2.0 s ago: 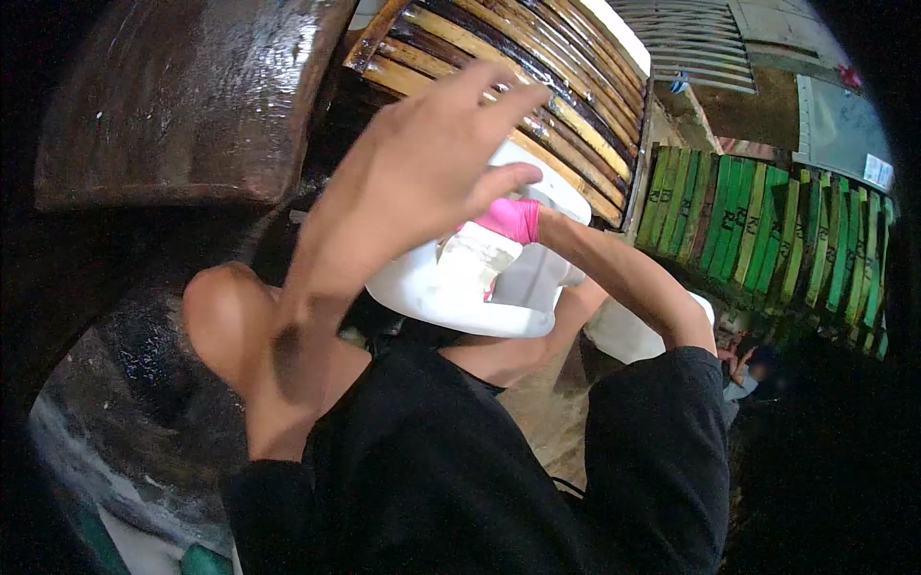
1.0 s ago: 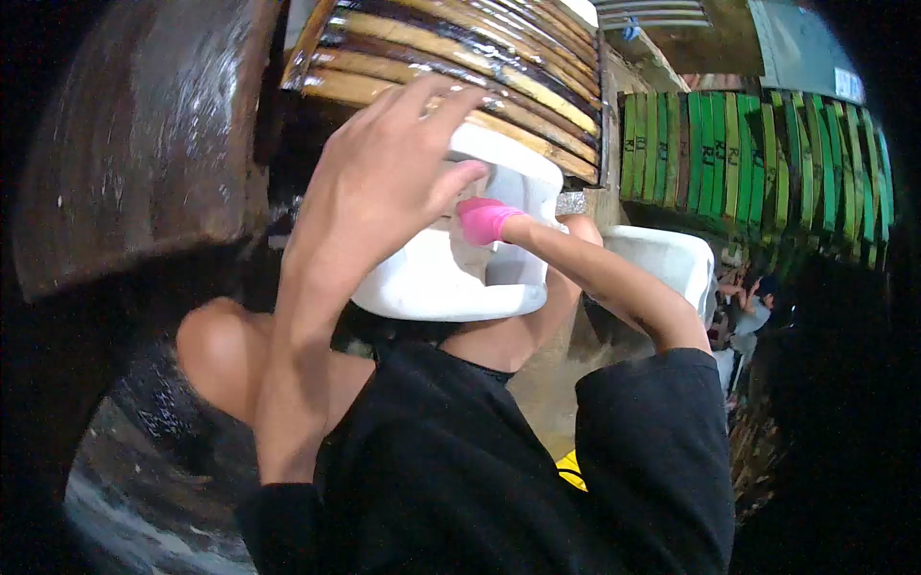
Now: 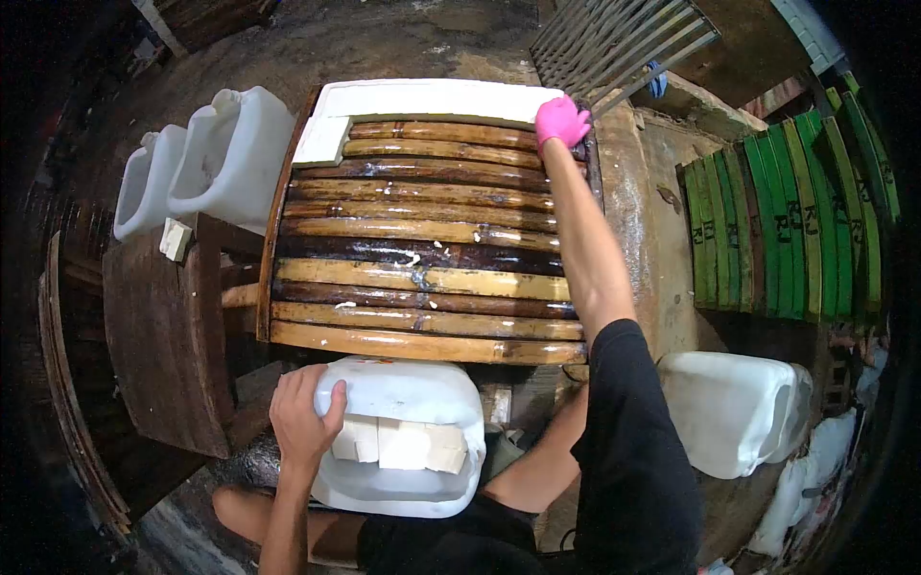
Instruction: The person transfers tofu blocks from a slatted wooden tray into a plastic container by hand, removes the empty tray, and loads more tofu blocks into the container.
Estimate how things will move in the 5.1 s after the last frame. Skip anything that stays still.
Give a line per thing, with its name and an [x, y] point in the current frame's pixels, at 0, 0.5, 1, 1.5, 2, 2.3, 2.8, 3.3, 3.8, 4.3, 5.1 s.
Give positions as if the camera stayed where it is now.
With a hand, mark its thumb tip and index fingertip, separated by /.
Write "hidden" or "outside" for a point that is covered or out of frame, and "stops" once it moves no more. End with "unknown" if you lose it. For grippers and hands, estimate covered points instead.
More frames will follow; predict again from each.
bunch of white tofu blocks: [530, 105] [518, 104] [542, 261] [390, 455] [405, 386] hidden hidden hidden hidden hidden hidden
bunch of white tofu blocks: [460, 98] [460, 98] [460, 98] [460, 98] [460, 98] [460, 98] [460, 98] [460, 98] [460, 98] [463, 100] [492, 236]
left hand: [338, 388]/[322, 371] [335, 387]/[316, 373] [322, 382]/[317, 371] [282, 378]/[317, 372] [288, 382]/[314, 375] [291, 378]/[313, 372] [303, 373]/[315, 367] [309, 383]/[315, 375] [315, 376]/[313, 373] stops
right hand: [555, 99]/[563, 96] [527, 80]/[500, 84] [591, 241]/[523, 215] [410, 429]/[360, 428] [409, 348]/[392, 339] [366, 347]/[375, 331] [386, 361]/[394, 347] [349, 421]/[353, 410] [496, 109]/[498, 116] [487, 81]/[474, 82] [548, 217]/[485, 205]

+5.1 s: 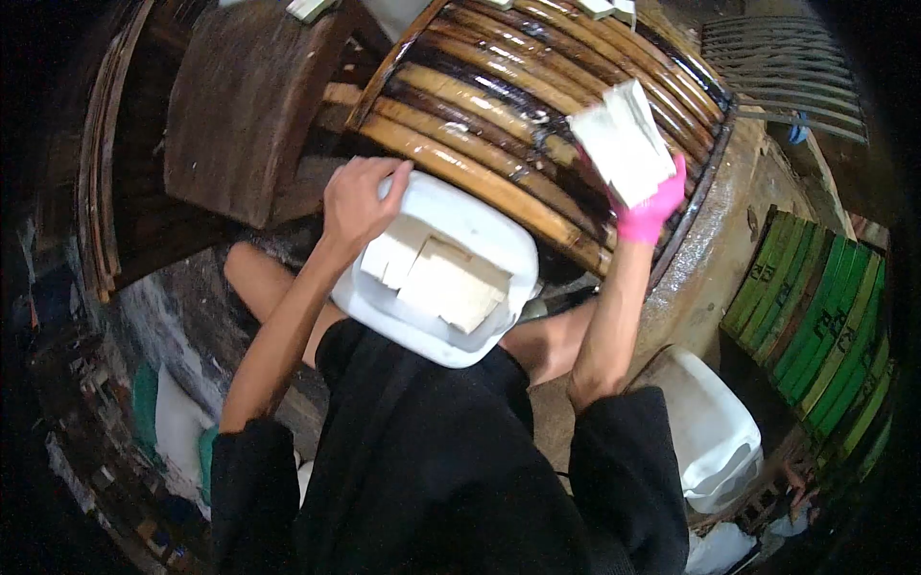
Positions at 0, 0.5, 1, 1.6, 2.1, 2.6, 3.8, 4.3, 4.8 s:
bunch of white tofu blocks: [623, 141] [450, 293] [471, 285] hidden hidden hidden hidden hidden hidden
left hand: [404, 169]/[398, 167] [433, 289]/[409, 258] [494, 228]/[507, 232] [480, 229]/[488, 238] [483, 227]/[497, 236] [331, 226]/[352, 203] [394, 170]/[402, 167] stops
right hand: [678, 156]/[630, 114] [503, 292]/[469, 271] [514, 217]/[501, 205] [529, 215]/[533, 209] [535, 238]/[542, 230] [505, 241]/[511, 229] [420, 240]/[421, 220] [573, 8]/outside outside

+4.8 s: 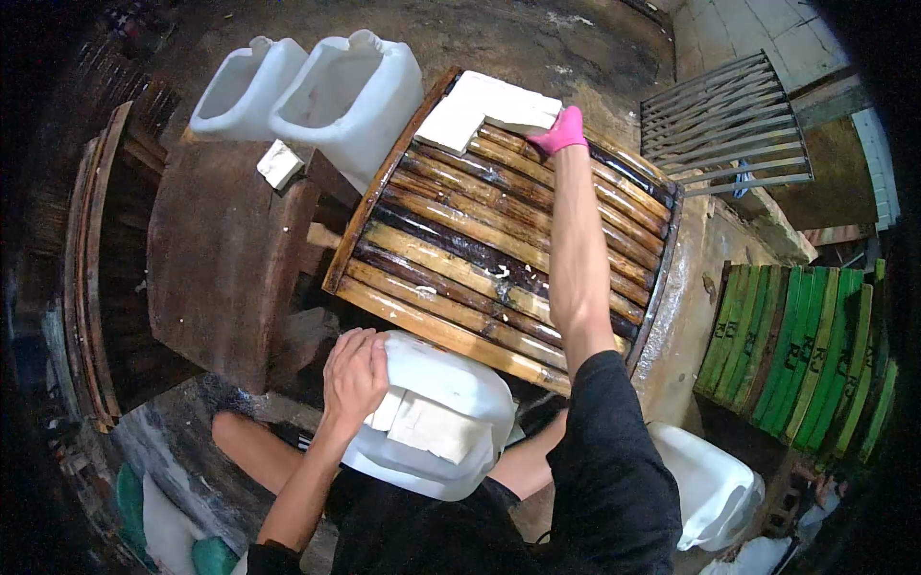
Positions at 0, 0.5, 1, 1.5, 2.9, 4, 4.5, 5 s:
bunch of white tofu blocks: [522, 109] [519, 111] [503, 396] [389, 412] hidden hidden hidden hidden
bunch of white tofu blocks: [466, 101] [466, 101] [466, 101] [466, 101] [466, 101] [554, 313] [564, 311] [556, 369]
left hand: [378, 344]/[381, 337] [378, 342]/[382, 337] [375, 344]/[388, 340] [376, 346]/[386, 339] [380, 348]/[384, 342] [417, 349]/[402, 320] [537, 347]/[548, 279] [507, 393]/[563, 331]
right hand: [555, 100]/[534, 94] [559, 109]/[521, 86] [570, 346]/[520, 343] [364, 379]/[360, 373] [409, 319]/[404, 320] [572, 286]/[592, 277] [600, 291]/[592, 278] [600, 343]/[558, 323]

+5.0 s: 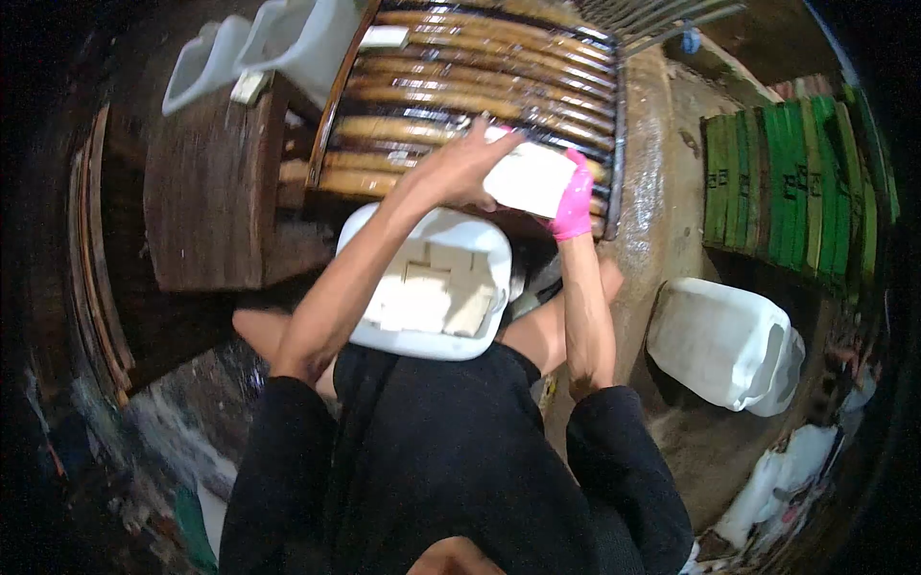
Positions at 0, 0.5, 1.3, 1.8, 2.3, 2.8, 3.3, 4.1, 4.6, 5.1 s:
bunch of white tofu blocks: [530, 175] [426, 293] [442, 303] [442, 303] [442, 303] hidden hidden hidden hidden hidden
small bunch of white tofu blocks: [384, 36] [384, 36] [384, 36] [384, 36] [404, 104] [444, 244] [384, 277] hidden hidden hidden
left hand: [489, 211]/[520, 133] [361, 209]/[346, 190] [359, 204]/[355, 196] [353, 203]/[352, 196] [349, 200]/[358, 200] [343, 198]/[362, 199] [335, 202]/[355, 202] [336, 210]/[354, 212] [330, 182]/[352, 189] [339, 139]/[346, 141]
right hand: [569, 153]/[522, 143] [428, 254]/[420, 272] [412, 254]/[425, 261] [361, 202]/[359, 203] [407, 54]/[400, 41] [442, 225]/[435, 201] [375, 246]/[379, 235] [369, 250]/[378, 235] [380, 264]/[387, 248] [627, 162]/[611, 161]

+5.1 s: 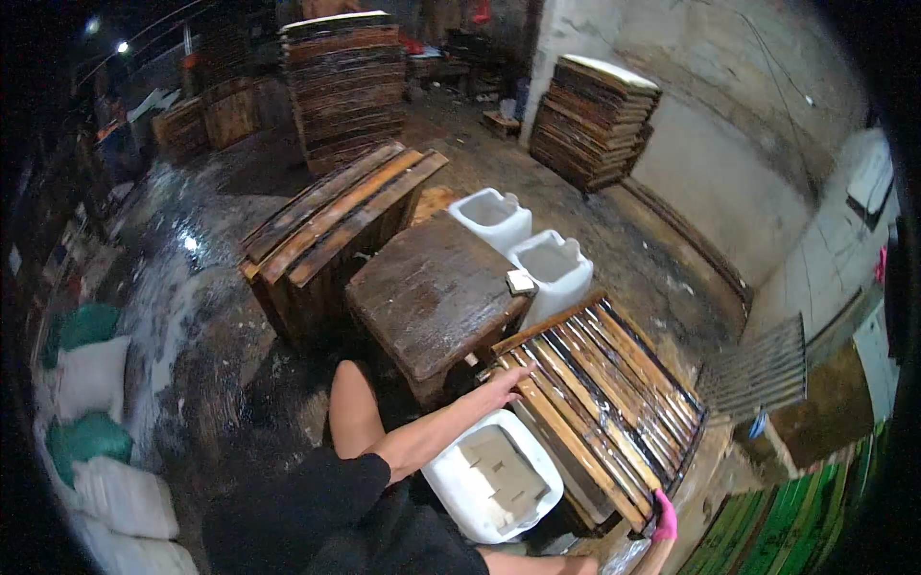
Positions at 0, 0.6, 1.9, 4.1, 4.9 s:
slatted bamboo tray: [604, 405] [563, 290] [322, 177] hidden hidden
bunch of white tofu blocks: hidden hidden hidden [598, 488] [512, 498]
left hand: [535, 364]/[529, 367] [408, 271]/[407, 254] [282, 162]/[278, 182] [512, 433]/[510, 407] [511, 432]/[507, 404]
right hand: [662, 492]/[651, 489] [679, 473]/[697, 452] [479, 295]/[455, 296] [625, 486]/[615, 472] [540, 480]/[529, 487]

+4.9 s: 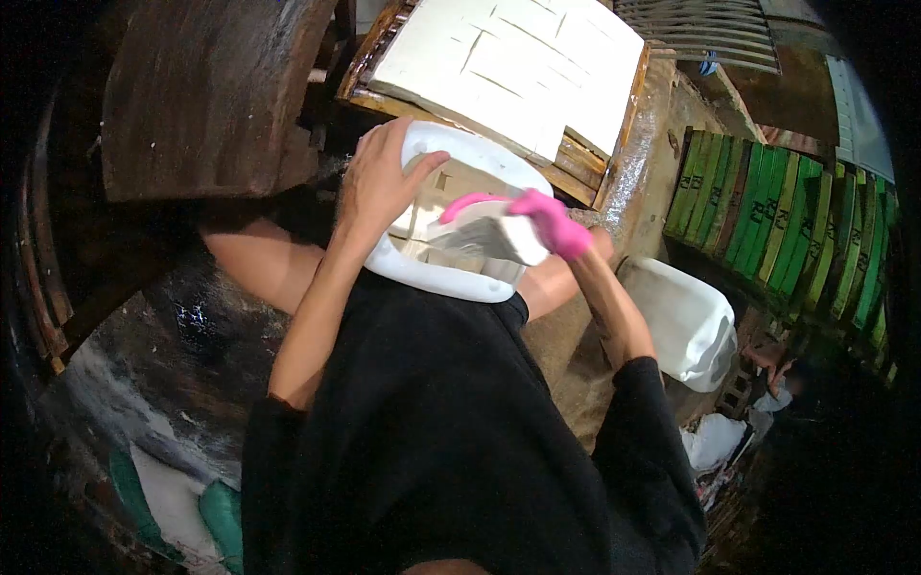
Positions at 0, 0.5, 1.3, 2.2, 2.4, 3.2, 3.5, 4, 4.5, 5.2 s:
white cut-open plastic jerrycan: [453, 213] [404, 215] [484, 217] [523, 220] [523, 217] [496, 210] [465, 209] [440, 208] [448, 210] [459, 214]
bunch of white tofu blocks: [492, 233] [479, 231] [461, 242] [461, 242] [461, 242] [461, 242] hidden hidden hidden hidden
bunch of white tofu blocks: [593, 118] [593, 118] [593, 118] [593, 118] [590, 119] [620, 192] [481, 231] [456, 212] hidden hidden
left hand: [442, 157]/[407, 118] [436, 157]/[404, 121] [433, 158]/[403, 120] [432, 153]/[408, 119] [434, 153]/[410, 118] [421, 132]/[407, 119] [388, 120]/[403, 122] [392, 118]/[403, 120] [399, 121]/[403, 120] [411, 124]/[402, 119]
right hand: [515, 195]/[504, 207] [454, 192]/[460, 196] [477, 221]/[466, 217] [611, 129]/[621, 126] [612, 120]/[599, 111] [666, 194]/[631, 161] [538, 201]/[477, 184] [487, 155]/[449, 147] [473, 136]/[458, 129] [427, 182]/[428, 164]

